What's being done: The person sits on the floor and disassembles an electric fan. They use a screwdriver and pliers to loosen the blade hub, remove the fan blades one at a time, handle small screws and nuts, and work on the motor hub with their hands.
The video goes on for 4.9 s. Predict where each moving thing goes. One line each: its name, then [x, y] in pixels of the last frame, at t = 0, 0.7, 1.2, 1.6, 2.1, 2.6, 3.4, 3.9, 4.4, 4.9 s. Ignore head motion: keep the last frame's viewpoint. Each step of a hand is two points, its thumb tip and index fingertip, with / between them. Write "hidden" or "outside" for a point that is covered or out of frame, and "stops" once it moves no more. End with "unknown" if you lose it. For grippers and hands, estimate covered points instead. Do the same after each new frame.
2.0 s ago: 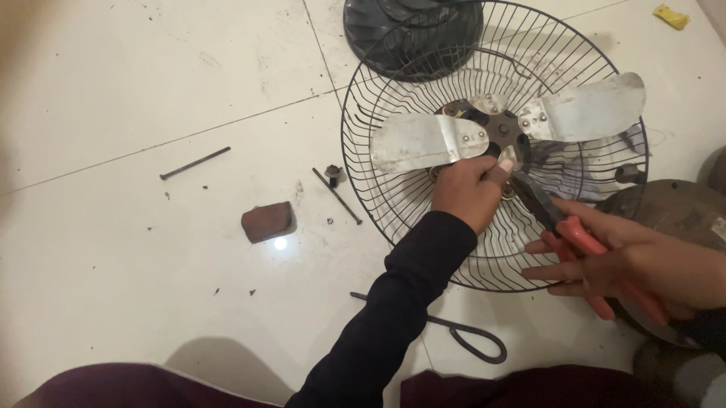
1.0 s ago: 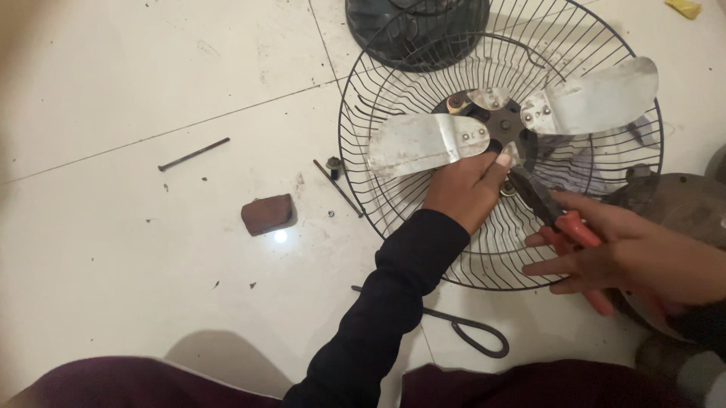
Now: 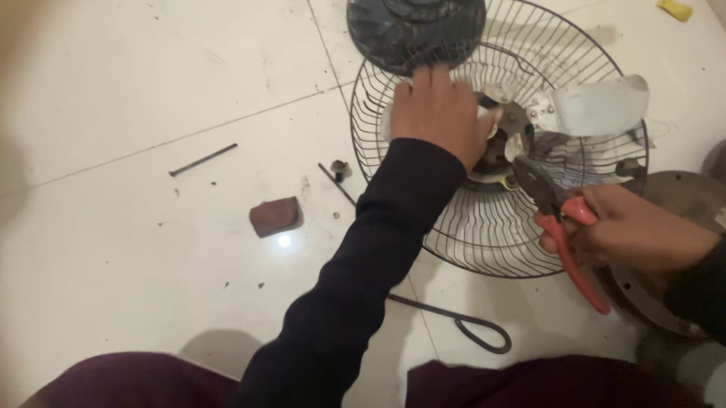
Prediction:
red-handled pliers: [560, 215] [543, 220] [546, 220] [540, 218] [546, 214] [557, 210] [575, 202] [530, 242] [500, 245] [501, 243]
metal fan blades on hub: [510, 118] [501, 126] [507, 124] [506, 123] [506, 126] [508, 125] [505, 124] [487, 135] stops
round black wire fan guard: [499, 136] [500, 143] [497, 142] [497, 142] [497, 142] [497, 142] [497, 142] [489, 150] stops
left hand: [498, 104]/[461, 94] [485, 122]/[441, 113] [493, 150]/[464, 156] [498, 160]/[471, 170] [501, 161]/[473, 171] [502, 163]/[473, 177] [502, 155]/[469, 166] [460, 138]/[433, 130] [457, 105]/[428, 118] [450, 104]/[418, 121]
right hand: [570, 247]/[558, 238] [538, 252]/[524, 231] [532, 259]/[503, 220] [538, 244]/[519, 223] [556, 245]/[533, 223] [577, 245]/[563, 223] [572, 181]/[574, 225] [533, 210]/[515, 248] [522, 224]/[492, 245] [520, 240]/[487, 231]

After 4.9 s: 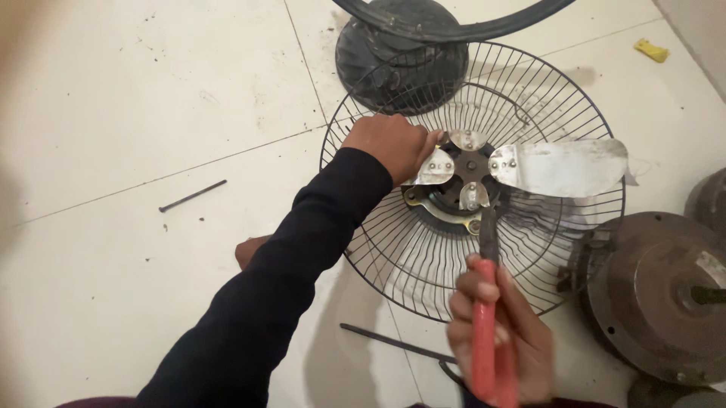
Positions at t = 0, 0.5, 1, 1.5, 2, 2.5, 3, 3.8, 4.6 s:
red-handled pliers: [488, 278] [530, 249] [547, 246] [524, 230] [518, 226] [565, 211] [552, 204] [521, 213] [551, 218]
metal fan blades on hub: [471, 165] [473, 164] [480, 159] [472, 157] [476, 154] stops
left hand: [439, 137]/[409, 152] [448, 153]/[424, 145] [499, 205]/[430, 152] [489, 199]/[433, 169] [490, 195]/[438, 163] [496, 197]/[446, 160] [495, 194]/[444, 154] [495, 195]/[450, 155] [439, 195]/[429, 150]
right hand: [507, 276]/[474, 265] [516, 277]/[520, 256] [532, 266]/[536, 244] [512, 242]/[523, 219] [507, 239]/[517, 231] [554, 208]/[561, 212] [543, 214]/[548, 214] [513, 224]/[532, 218] [530, 227]/[551, 202]

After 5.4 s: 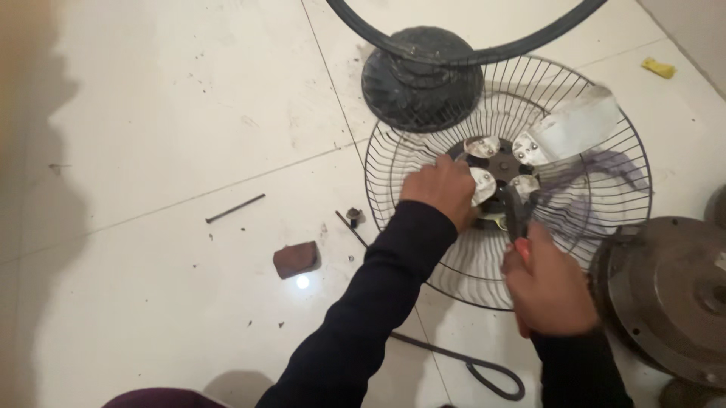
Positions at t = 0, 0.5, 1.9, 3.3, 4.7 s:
red-handled pliers: [520, 244] [541, 236] [600, 220] [578, 219] [544, 283]
round black wire fan guard: [508, 184] [508, 184] [508, 184] [509, 184] [499, 195]
left hand: [469, 205]/[456, 175] [435, 154]/[444, 118] [405, 244]/[364, 199] [426, 261]/[394, 232] [439, 283]/[400, 257]
right hand: [505, 254]/[517, 259] [536, 232]/[542, 233] [592, 224]/[616, 195] [592, 232]/[573, 205] [574, 283]/[546, 266]

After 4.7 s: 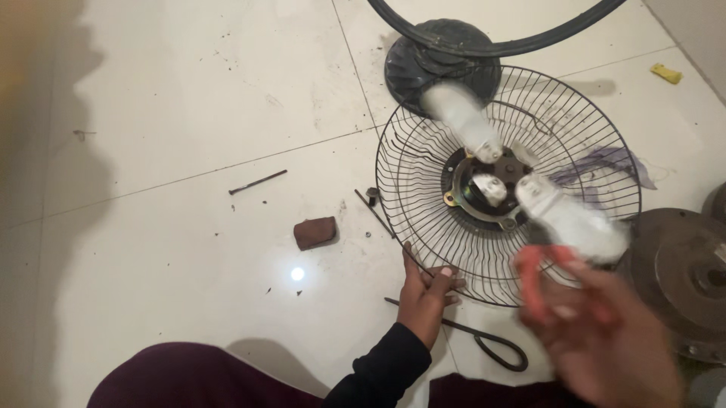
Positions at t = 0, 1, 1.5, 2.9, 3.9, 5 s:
red-handled pliers: [550, 266] [605, 217] [594, 227] [345, 246] [358, 252] [358, 252]
metal fan blades on hub: [509, 170] [509, 170] [509, 170] [502, 161] [493, 147] [504, 167]
round black wire fan guard: [508, 186] [515, 185] [512, 182] [501, 177] [494, 158] [495, 184]
left hand: [444, 270]/[405, 245] [448, 279]/[409, 248] [442, 269]/[424, 255] [382, 224]/[369, 236] [410, 201]/[349, 160] [483, 184]/[463, 162]
right hand: [576, 271]/[549, 256] [624, 201]/[605, 202] [594, 295]/[594, 216] [502, 209]/[533, 185] [504, 218]/[516, 142] [564, 183]/[539, 165]

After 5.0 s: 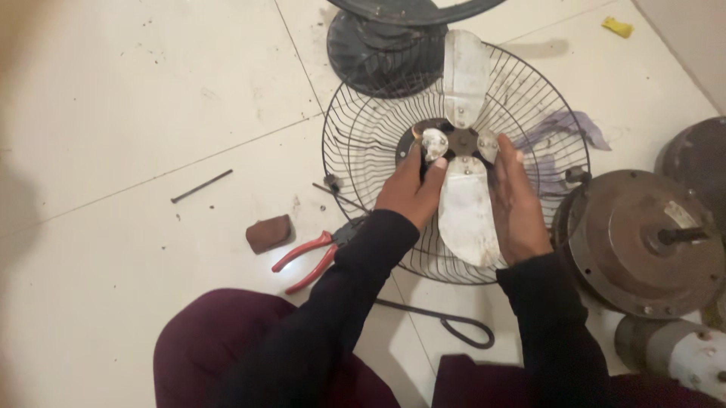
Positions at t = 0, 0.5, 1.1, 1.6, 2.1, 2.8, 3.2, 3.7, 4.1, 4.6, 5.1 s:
round black wire fan guard: [457, 160] [461, 168] [457, 163] [454, 162] [455, 164] [460, 161] [457, 161] [458, 156] [464, 154] [472, 151] [472, 141]
left hand: [444, 162]/[424, 141] [438, 164]/[422, 148] [421, 153]/[419, 138] [420, 147]/[422, 136] [430, 155]/[412, 149] [434, 166]/[417, 154] [429, 165]/[413, 155] [444, 166]/[413, 162] [457, 167]/[420, 165] [477, 203]/[439, 198] [498, 192]/[446, 173]
right hand: [522, 153]/[498, 136] [528, 159]/[477, 149] [519, 162]/[470, 144] [494, 162]/[468, 139] [603, 208]/[605, 180] [596, 208]/[606, 195] [591, 216]/[595, 201] [621, 176]/[614, 164] [652, 182]/[635, 160] [603, 191]/[611, 160] [575, 173]/[614, 147]

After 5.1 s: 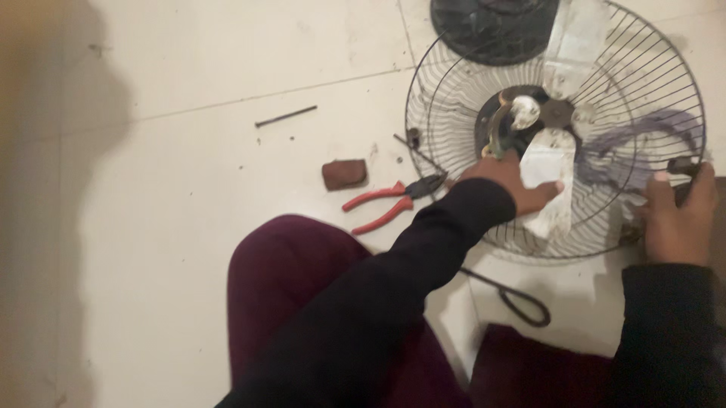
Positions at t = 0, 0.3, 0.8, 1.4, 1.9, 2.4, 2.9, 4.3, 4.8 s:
small black clip: [413, 137] [413, 137] [413, 137] [413, 137] [391, 118] [478, 114] [472, 126] [473, 162] [480, 173]
left hand: [566, 186]/[509, 160] [598, 176]/[520, 151] [586, 183]/[531, 154] [392, 121]/[385, 105] [395, 111]/[374, 114] [449, 128]/[435, 119] [450, 138]/[440, 139] [454, 170]/[445, 168] [458, 182]/[451, 179]
right hand: [655, 182]/[706, 164] [607, 171]/[722, 133] [661, 177]/[638, 167] [512, 193]/[513, 185] [547, 187]/[538, 175] [422, 234]/[440, 184] [489, 256]/[476, 242] [542, 272]/[529, 254] [543, 273]/[530, 251]

